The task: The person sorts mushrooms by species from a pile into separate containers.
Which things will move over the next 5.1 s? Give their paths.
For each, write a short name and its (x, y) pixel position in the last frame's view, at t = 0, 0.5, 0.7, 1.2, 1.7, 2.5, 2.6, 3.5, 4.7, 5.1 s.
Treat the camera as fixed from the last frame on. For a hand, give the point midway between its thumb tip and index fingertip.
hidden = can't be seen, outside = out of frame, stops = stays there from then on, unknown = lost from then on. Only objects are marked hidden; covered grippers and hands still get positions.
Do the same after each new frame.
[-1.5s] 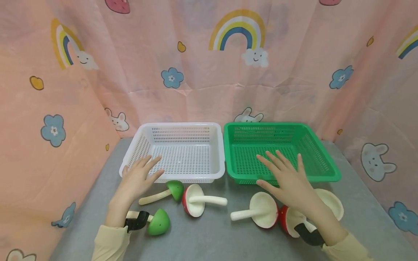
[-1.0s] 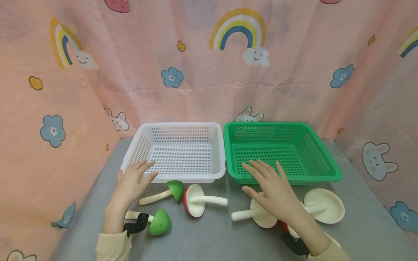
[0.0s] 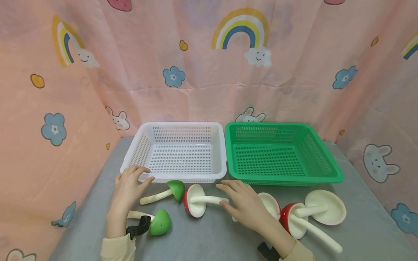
red toy mushroom with white stem: (200, 200) (199, 200) (199, 200) (198, 201) (195, 199) (192, 170) (193, 166) (189, 161) (188, 166) (189, 166)
right hand: (223, 193) (214, 196) (214, 198) (215, 199) (214, 195) (213, 170) (212, 167) (206, 161) (205, 163) (214, 160)

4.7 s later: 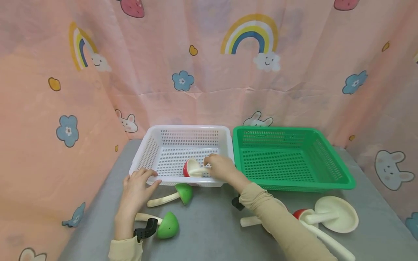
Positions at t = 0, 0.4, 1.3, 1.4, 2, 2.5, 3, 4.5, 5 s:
red toy mushroom with wide cap: (263, 218) (263, 218) (263, 218) (263, 218) (263, 218) (271, 215) (270, 215) (249, 203) (235, 191)
right hand: (213, 166) (222, 163) (244, 179) (247, 182) (258, 205) (261, 219) (261, 220) (243, 204) (235, 186)

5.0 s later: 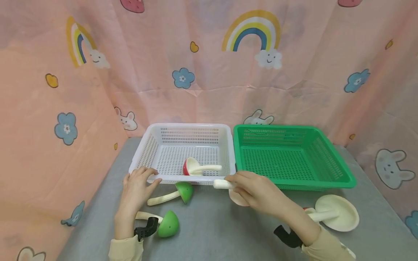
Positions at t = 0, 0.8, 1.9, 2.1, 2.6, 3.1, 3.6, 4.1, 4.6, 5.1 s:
red toy mushroom with wide cap: (238, 191) (224, 161) (211, 156) (211, 159) stops
right hand: (236, 185) (221, 153) (209, 148) (210, 149) (215, 154) (226, 161) (246, 168) (273, 180) (303, 201) (322, 214)

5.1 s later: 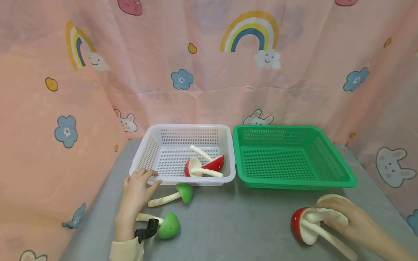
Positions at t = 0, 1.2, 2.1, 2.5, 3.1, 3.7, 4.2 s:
red toy mushroom with wide cap: (332, 213) (335, 213) (300, 189) (275, 171) (237, 150) (213, 140) (210, 145)
right hand: (324, 214) (328, 209) (299, 189) (275, 170) (238, 146) (214, 137) (210, 141)

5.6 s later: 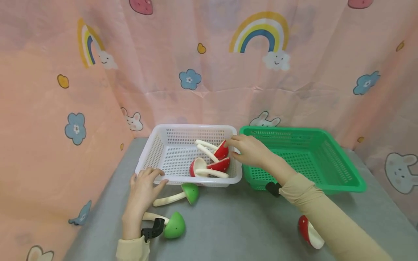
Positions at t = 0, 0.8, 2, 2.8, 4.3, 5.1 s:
red toy mushroom with long stem: (313, 233) (313, 233) (313, 233) (320, 232) (290, 212) (257, 181)
right hand: (233, 151) (256, 163) (310, 204) (327, 232) (300, 214) (266, 184)

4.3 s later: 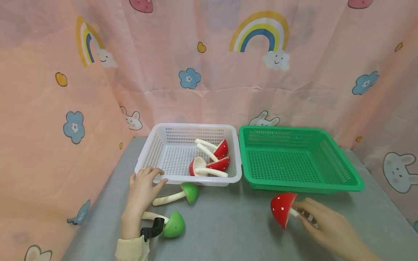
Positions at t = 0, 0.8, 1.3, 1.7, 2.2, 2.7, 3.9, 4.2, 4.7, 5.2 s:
red toy mushroom with long stem: (289, 211) (256, 180) (222, 161) (199, 151) (181, 147) (174, 158) (178, 159) stops
left hand: (172, 177) (173, 177) (173, 177) (173, 177) (173, 177) (173, 177) (173, 177) (175, 176) (185, 189) (179, 208)
right hand: (299, 213) (266, 183) (232, 163) (208, 151) (191, 147) (185, 157) (205, 156) (218, 157) (256, 162) (294, 171)

